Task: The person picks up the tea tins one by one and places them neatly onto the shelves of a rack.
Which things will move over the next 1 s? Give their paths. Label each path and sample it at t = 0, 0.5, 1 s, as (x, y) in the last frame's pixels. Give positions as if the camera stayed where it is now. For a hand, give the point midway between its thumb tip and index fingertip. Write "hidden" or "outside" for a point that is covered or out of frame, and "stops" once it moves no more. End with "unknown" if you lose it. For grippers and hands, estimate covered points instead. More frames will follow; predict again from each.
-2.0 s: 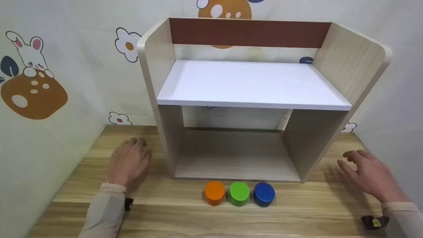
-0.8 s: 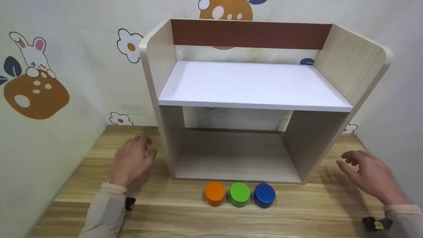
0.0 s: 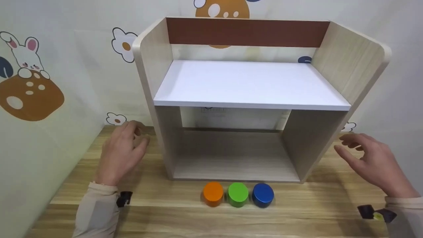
left hand: (143, 136) (143, 126) (141, 122)
right hand: (335, 145) (341, 136) (352, 128)

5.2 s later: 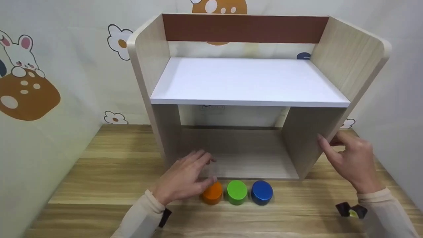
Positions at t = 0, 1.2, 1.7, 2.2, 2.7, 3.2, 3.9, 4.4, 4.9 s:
orange tea tin: (212, 192) (212, 192) (213, 192) (213, 191) (212, 191) (213, 191) (210, 187) (207, 179) (204, 166)
left hand: (213, 173) (217, 190) (216, 195) (216, 197) (214, 196) (214, 196) (211, 192) (208, 184) (205, 171)

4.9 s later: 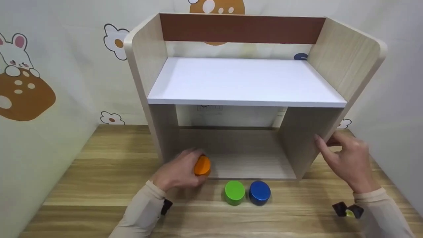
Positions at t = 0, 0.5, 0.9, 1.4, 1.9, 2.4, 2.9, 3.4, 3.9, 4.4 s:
orange tea tin: (202, 167) (200, 158) (199, 154) (199, 151) (198, 152) (198, 152) stops
left hand: (203, 171) (201, 160) (199, 155) (199, 152) (198, 151) (198, 155) stops

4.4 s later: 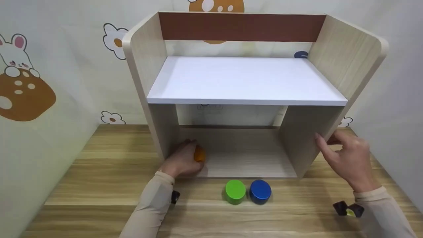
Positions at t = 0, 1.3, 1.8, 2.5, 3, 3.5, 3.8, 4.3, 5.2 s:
left hand: (198, 156) (199, 151) (202, 150) (226, 163) (236, 173) (243, 187) (243, 191) (241, 197) (237, 198)

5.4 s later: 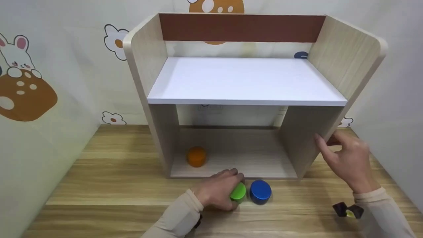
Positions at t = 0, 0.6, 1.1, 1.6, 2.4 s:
green tea tin: (237, 192) (236, 188) (234, 178) (233, 165) (233, 157)
left hand: (236, 198) (235, 193) (233, 183) (233, 170) (232, 162)

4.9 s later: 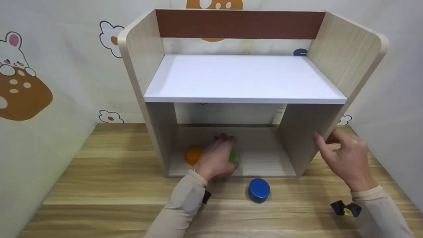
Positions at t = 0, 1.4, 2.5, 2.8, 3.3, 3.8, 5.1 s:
blue tea tin: (259, 190) (259, 190) (261, 191) (262, 191) (262, 190) (262, 189) (262, 171)
left hand: (234, 155) (267, 182) (265, 196) (264, 198) (261, 196) (261, 194) (261, 177)

